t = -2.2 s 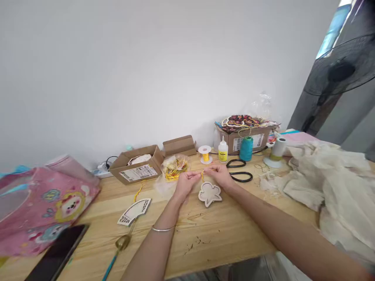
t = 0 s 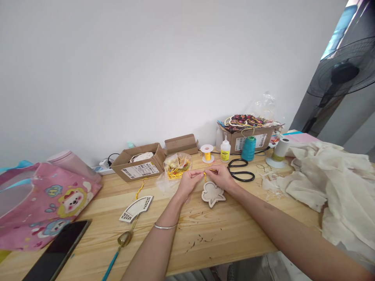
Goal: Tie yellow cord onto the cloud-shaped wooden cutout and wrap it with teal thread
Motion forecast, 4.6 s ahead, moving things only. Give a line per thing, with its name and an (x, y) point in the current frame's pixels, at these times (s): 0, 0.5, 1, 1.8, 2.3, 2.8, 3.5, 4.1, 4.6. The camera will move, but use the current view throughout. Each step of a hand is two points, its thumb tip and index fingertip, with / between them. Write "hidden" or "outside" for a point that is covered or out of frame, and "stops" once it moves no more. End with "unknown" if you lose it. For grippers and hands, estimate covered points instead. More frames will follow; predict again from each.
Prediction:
right hand: (205, 171)/(204, 174) (206, 171)/(204, 174) (206, 169)/(214, 176) (206, 170)/(211, 177) (205, 171)/(209, 177) (207, 170)/(210, 176) (209, 166)/(206, 172) (206, 171)/(202, 170) (206, 174)/(202, 173)

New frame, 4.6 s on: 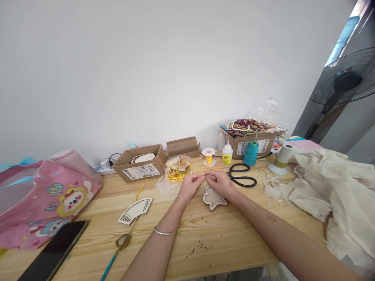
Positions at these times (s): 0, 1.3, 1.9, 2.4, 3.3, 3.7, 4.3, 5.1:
left hand: (206, 177)/(208, 178) (203, 178)/(205, 178) (203, 177)/(203, 176) (204, 177)/(204, 177) (204, 174)/(201, 173) stops

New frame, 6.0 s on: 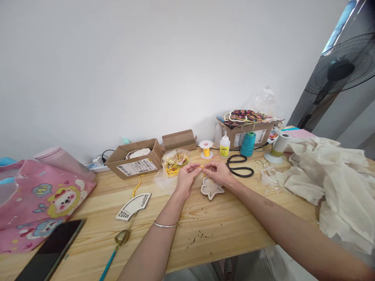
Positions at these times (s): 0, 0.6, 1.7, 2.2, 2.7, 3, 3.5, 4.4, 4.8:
left hand: (203, 168)/(200, 165) (205, 169)/(202, 165) (204, 169)/(202, 165) (204, 169)/(204, 165) (206, 170)/(205, 167) (206, 171)/(204, 169) (208, 173)/(207, 172) (203, 169)/(205, 172) (204, 168)/(203, 171)
right hand: (203, 169)/(202, 169) (205, 168)/(205, 170) (214, 160)/(215, 163) (206, 166)/(203, 166) (205, 167)/(204, 168) (207, 162)/(209, 168) (210, 157)/(211, 163) (204, 167)/(203, 169) (204, 166)/(205, 169)

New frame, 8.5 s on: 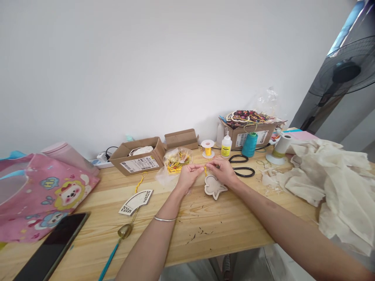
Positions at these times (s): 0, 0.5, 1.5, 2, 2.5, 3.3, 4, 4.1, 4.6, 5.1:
left hand: (206, 168)/(205, 167) (206, 168)/(205, 168) (207, 170)/(207, 169) (206, 169)/(205, 168) (206, 169)/(205, 169) (206, 171)/(207, 171) (207, 169)/(208, 169) (207, 169)/(207, 169) (204, 168)/(204, 166) (204, 168)/(203, 160)

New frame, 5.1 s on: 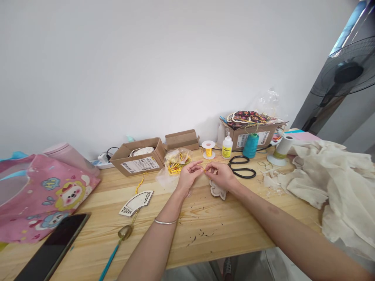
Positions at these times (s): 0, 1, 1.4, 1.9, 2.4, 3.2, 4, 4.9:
left hand: (205, 169)/(203, 161) (205, 169)/(204, 160) (205, 170)/(205, 161) (205, 170)/(205, 162) (205, 170)/(204, 162) (209, 173)/(208, 171) stops
right hand: (206, 172)/(205, 171) (208, 171)/(205, 170) (207, 173)/(207, 174) (206, 170)/(209, 173) (204, 170)/(203, 168) (207, 168)/(207, 170) (210, 164)/(209, 166) (208, 168)/(207, 171)

